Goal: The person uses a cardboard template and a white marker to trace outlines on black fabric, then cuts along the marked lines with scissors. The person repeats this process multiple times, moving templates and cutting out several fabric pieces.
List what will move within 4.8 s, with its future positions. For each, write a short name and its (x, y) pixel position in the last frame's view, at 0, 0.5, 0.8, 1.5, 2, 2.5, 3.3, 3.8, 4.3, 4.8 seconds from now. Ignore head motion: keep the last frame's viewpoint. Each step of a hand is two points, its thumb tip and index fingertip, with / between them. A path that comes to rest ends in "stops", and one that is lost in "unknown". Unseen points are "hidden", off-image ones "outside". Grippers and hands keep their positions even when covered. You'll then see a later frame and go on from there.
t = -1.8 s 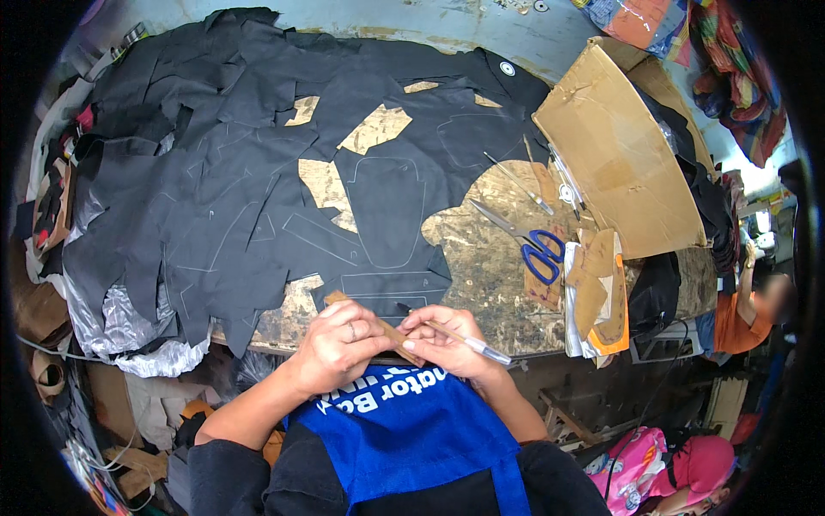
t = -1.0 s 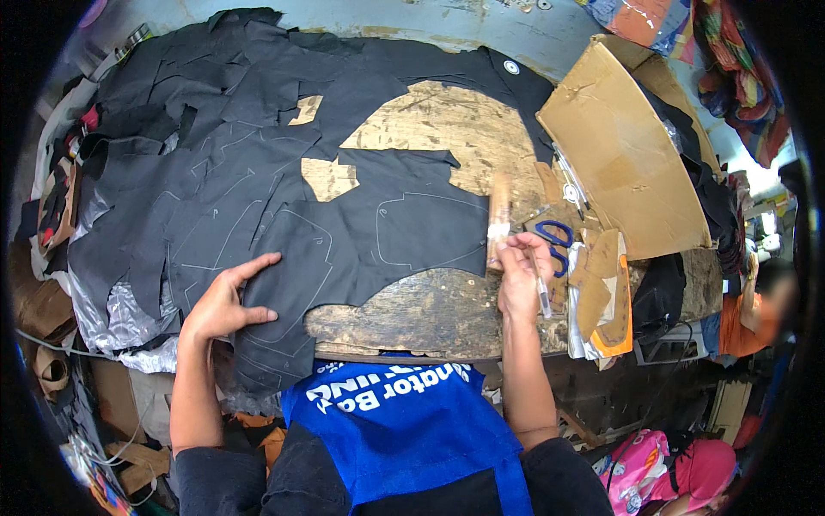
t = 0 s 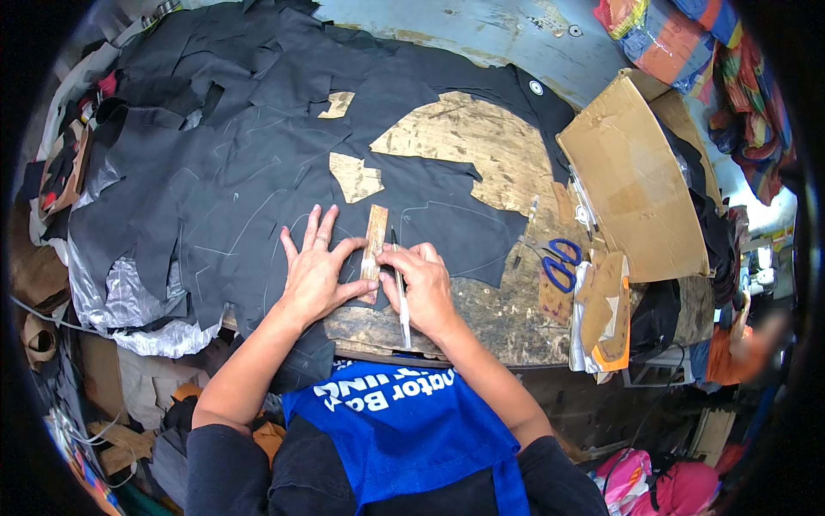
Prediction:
clear white marker pen: (401, 297) (430, 257) (414, 272) (409, 172) (427, 191) (437, 316) (434, 292) (389, 307) (468, 316) (468, 329)
straight cardboard strip template: (373, 253) (377, 250) (376, 247) (377, 252) (377, 251) (377, 250) (355, 259) (379, 248) (446, 268) (439, 284)
left hand: (374, 288)/(368, 241) (374, 317)/(373, 238) (372, 316)/(372, 236) (378, 294)/(376, 237) unknown
right hand: (388, 272)/(383, 256) (383, 268)/(383, 273) (372, 283)/(379, 285) (373, 184)/(379, 192) (390, 195)/(396, 201) (384, 308)/(387, 304) (384, 286)/(389, 284) (375, 278)/(379, 265) (455, 294)/(474, 273) (456, 305)/(471, 296)

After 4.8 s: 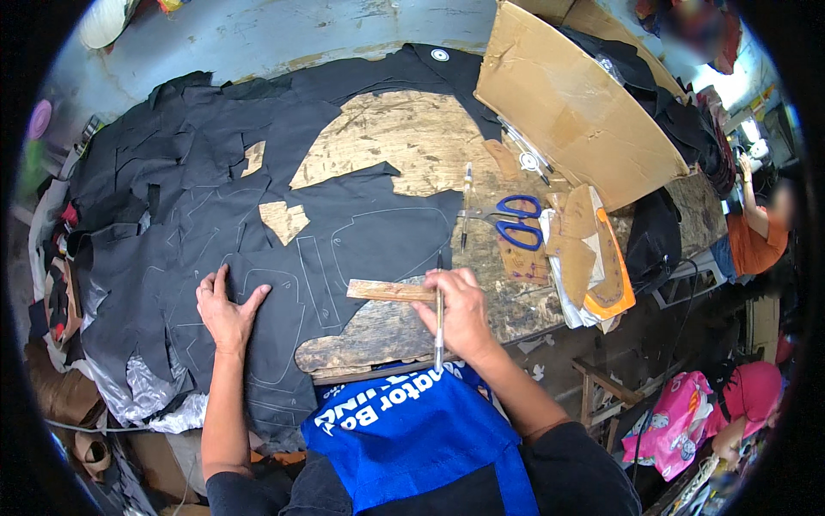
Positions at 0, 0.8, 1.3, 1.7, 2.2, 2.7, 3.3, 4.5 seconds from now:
clear white marker pen: (440, 322) (523, 193) (513, 163) (404, 262) (449, 204) (370, 231) (354, 219) (409, 231)
straight cardboard strip template: (391, 290) (499, 160) (499, 160) hidden hidden hidden hidden hidden
black fabric piece with traced outlines: (309, 277) (316, 281) (321, 336) (334, 332) stops
left hand: (262, 290)/(225, 269) (275, 320)/(260, 301) (260, 362)/(255, 348) (309, 331)/(295, 314) (432, 308)/(385, 265) (429, 290)/(404, 252) (424, 289)/(404, 250) (350, 228)/(348, 213)
right hand: (421, 303)/(430, 290) (520, 177)/(530, 172) (494, 162)/(500, 154) (368, 252)/(367, 247) (388, 191)/(379, 188) (342, 270)/(344, 269) (331, 255)/(337, 250) (367, 259)/(371, 259)

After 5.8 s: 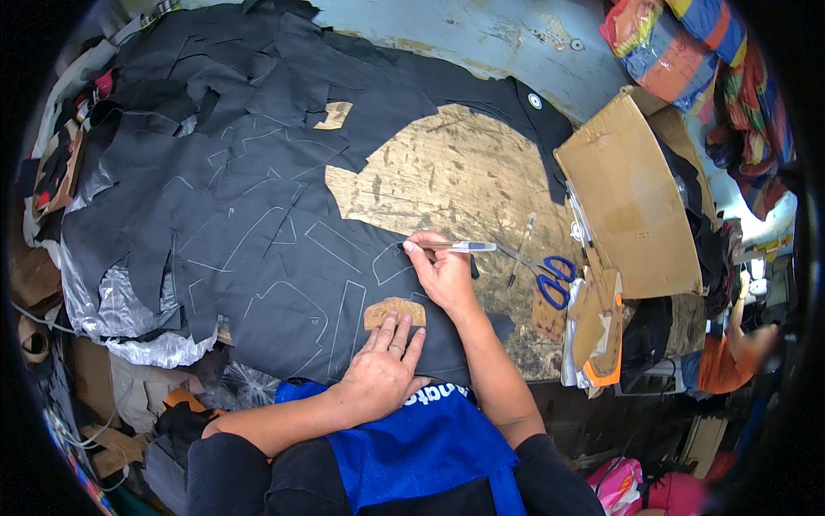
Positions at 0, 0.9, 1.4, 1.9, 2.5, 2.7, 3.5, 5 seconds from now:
clear white marker pen: (452, 246) (513, 273) (508, 273) (505, 276) (500, 281) (500, 280) (509, 275) (513, 274)
black fabric piece with traced outlines: (343, 317) (342, 301) (345, 293) (358, 317) stops
small curved cardboard template: (394, 312) (425, 309) (425, 277) (436, 267) stops
left hand: (425, 383)/(417, 330) (410, 323)/(425, 285) (410, 331)/(408, 306) (458, 326)/(443, 280) (413, 304)/(414, 269) (431, 321)/(432, 278) (428, 308)/(407, 255) (466, 352)/(456, 293)
right hand: (412, 243)/(411, 241) (470, 253)/(476, 238) (470, 253)/(474, 238) (472, 251)/(478, 235) (459, 267)/(466, 246) (461, 267)/(466, 245) (463, 259)/(474, 241) (482, 242)/(484, 230)

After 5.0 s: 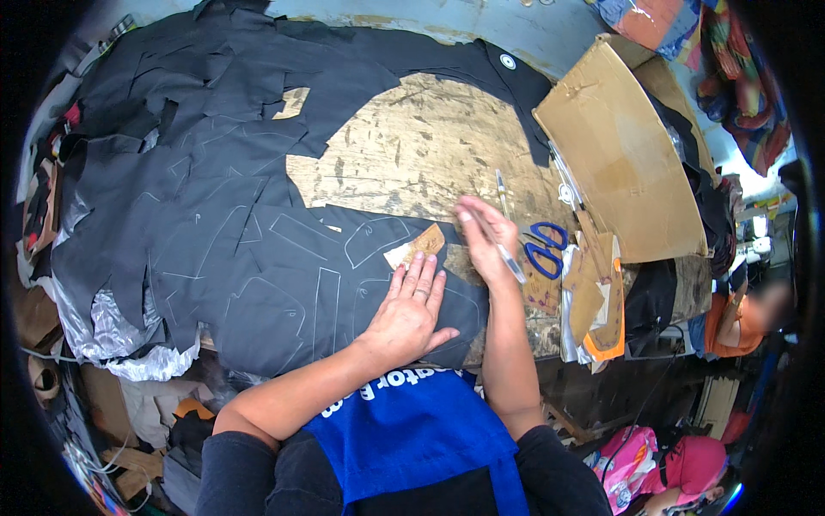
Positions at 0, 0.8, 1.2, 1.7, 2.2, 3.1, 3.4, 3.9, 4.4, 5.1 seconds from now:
clear white marker pen: (498, 246) (481, 215) (485, 221) (475, 248) (444, 268) (489, 220) (471, 192) (478, 254) (481, 255) (565, 342)
small curved cardboard template: (416, 248) (415, 254) (427, 242) (427, 253) (433, 237) (423, 251) (425, 251) (406, 294) (406, 294) (549, 274)
left hand: (455, 334)/(438, 272) (457, 335)/(441, 278) (431, 302)/(435, 265) (422, 249)/(440, 221) (430, 215)/(426, 194) (431, 214)/(420, 189) (431, 219)/(421, 188) (409, 361)/(421, 317) (408, 362)/(418, 320) (408, 370)/(412, 321)
right hand: (460, 215)/(461, 201) (430, 226)/(434, 231) (443, 216)/(447, 217) (446, 233)/(452, 231) (397, 262)/(401, 258) (445, 237)/(451, 242) (442, 213)/(448, 215) (435, 251)/(433, 254) (432, 255)/(429, 255) (556, 287)/(571, 284)

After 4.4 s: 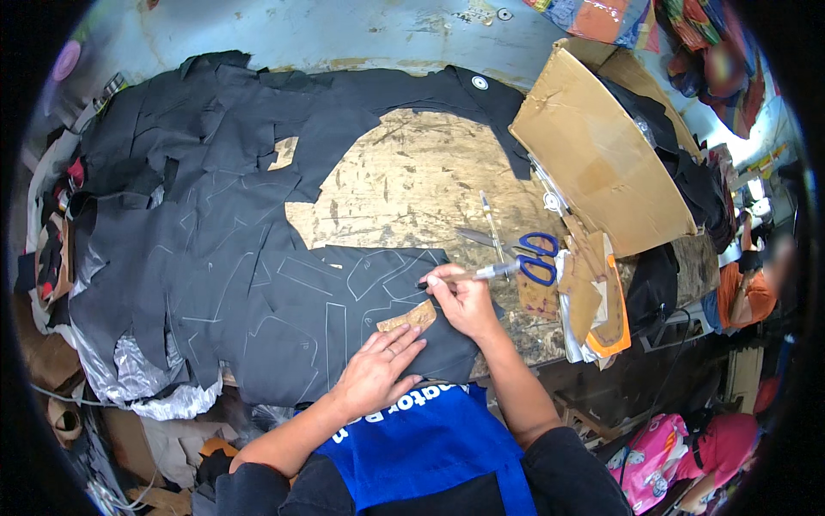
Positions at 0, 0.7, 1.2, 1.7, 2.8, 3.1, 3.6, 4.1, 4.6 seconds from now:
clear white marker pen: (474, 273) (567, 344) (600, 327) (508, 323) (584, 269) (650, 259) (527, 267) (522, 304) (533, 311)
straight cardboard strip template: hidden hidden hidden hidden hidden (556, 187) (382, 161) stops
black fabric piece with traced outlines: (333, 333) (333, 333) (333, 333) (333, 333) (333, 333) (333, 333) (333, 333) (333, 333) (302, 320)
small curved cardboard template: (409, 319) (542, 281) (591, 280) hidden hidden hidden hidden hidden hidden
bunch of cardboard templates: (583, 286) (583, 286) (583, 286) (577, 281) (574, 262) (600, 257) (451, 190) stops
small pale cardboard template: hidden hidden hidden hidden hidden hidden (496, 282) (503, 284) (503, 304)
right hand: (429, 280)/(426, 280) (551, 293)/(565, 287) (602, 291)/(614, 289) (523, 304)/(533, 292) (570, 273)/(608, 262) (594, 248)/(624, 232) (505, 248)/(532, 242) (505, 297)/(521, 284) (501, 298)/(520, 283)

